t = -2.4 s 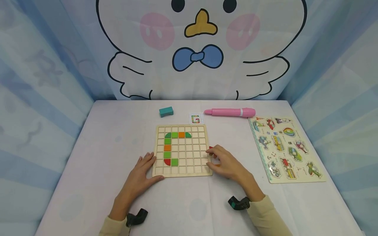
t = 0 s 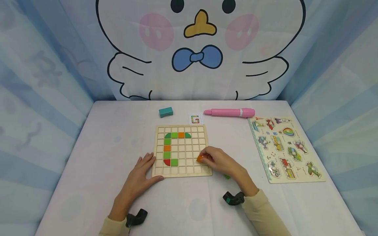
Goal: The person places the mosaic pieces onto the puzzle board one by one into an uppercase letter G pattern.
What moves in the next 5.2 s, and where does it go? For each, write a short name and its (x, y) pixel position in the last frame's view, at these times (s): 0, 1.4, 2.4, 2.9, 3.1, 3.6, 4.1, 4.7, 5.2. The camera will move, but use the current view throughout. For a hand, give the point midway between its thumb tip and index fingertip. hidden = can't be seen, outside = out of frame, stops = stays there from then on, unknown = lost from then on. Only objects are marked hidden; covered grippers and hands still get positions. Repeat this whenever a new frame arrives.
orange square tile: (200, 159) (181, 163) stops
red quarter-circle tile: (211, 149) (211, 149) hidden hidden (212, 149) (212, 149) (213, 149) (210, 148) (199, 154)
right hand: (201, 158) (183, 161) (193, 154) (203, 150) (209, 149) (211, 149) (212, 150) (209, 148) (199, 154)

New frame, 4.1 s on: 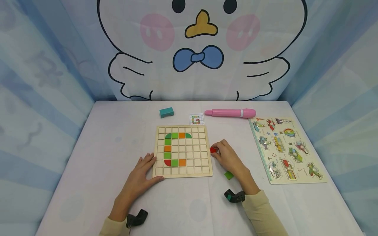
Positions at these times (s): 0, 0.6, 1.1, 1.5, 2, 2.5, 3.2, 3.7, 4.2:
red quarter-circle tile: (213, 149) (210, 149) (199, 154) (192, 160) (189, 162) stops
right hand: (212, 151) (210, 148) (200, 154) (194, 158) (191, 161) (190, 162) (192, 158) (203, 154) (211, 156)

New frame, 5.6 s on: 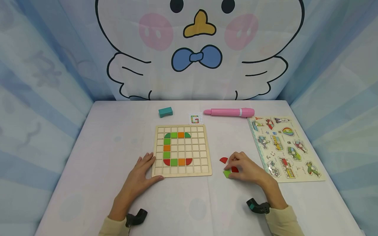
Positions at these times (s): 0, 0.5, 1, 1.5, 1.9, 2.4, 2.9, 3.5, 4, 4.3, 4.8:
light green square tile: (227, 174) (226, 172) (219, 169) (208, 162) (199, 155) (191, 154) stops
right hand: (228, 173) (226, 172) (220, 168) (209, 160) (200, 154) (193, 153) (191, 153) (190, 152) (195, 150) (200, 150) (210, 153)

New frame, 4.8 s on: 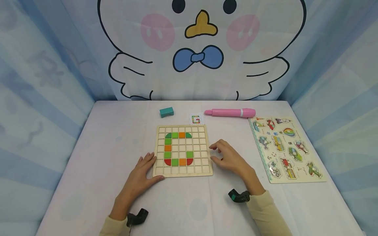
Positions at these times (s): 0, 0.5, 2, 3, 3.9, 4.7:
red quarter-circle tile: (226, 159) (226, 159) (225, 157) (206, 148) (191, 146) (189, 148)
right hand: (211, 153) (219, 156) (224, 158) (207, 149) (193, 146) (190, 148)

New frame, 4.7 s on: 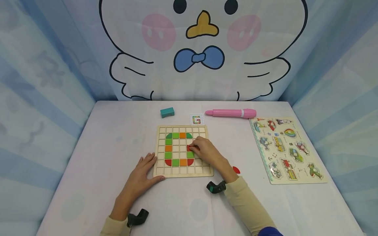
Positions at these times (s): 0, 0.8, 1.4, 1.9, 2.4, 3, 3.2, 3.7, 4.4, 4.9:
red quarter-circle tile: (236, 170) (236, 170) (236, 170) (236, 170) (236, 170) (236, 170) (236, 170) (235, 168) (225, 156) (209, 150)
right hand: (191, 148) (195, 146) (204, 146) (213, 151) (222, 156) (231, 165) (233, 168) (234, 168) (223, 157) (209, 152)

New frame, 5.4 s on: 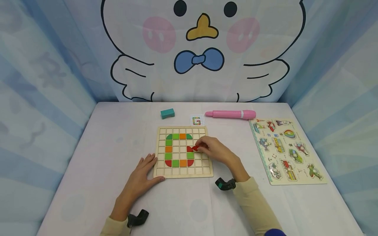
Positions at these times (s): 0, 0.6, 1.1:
red quarter-circle tile: (196, 147) (185, 147) (183, 150)
right hand: (198, 148) (187, 146) (185, 147)

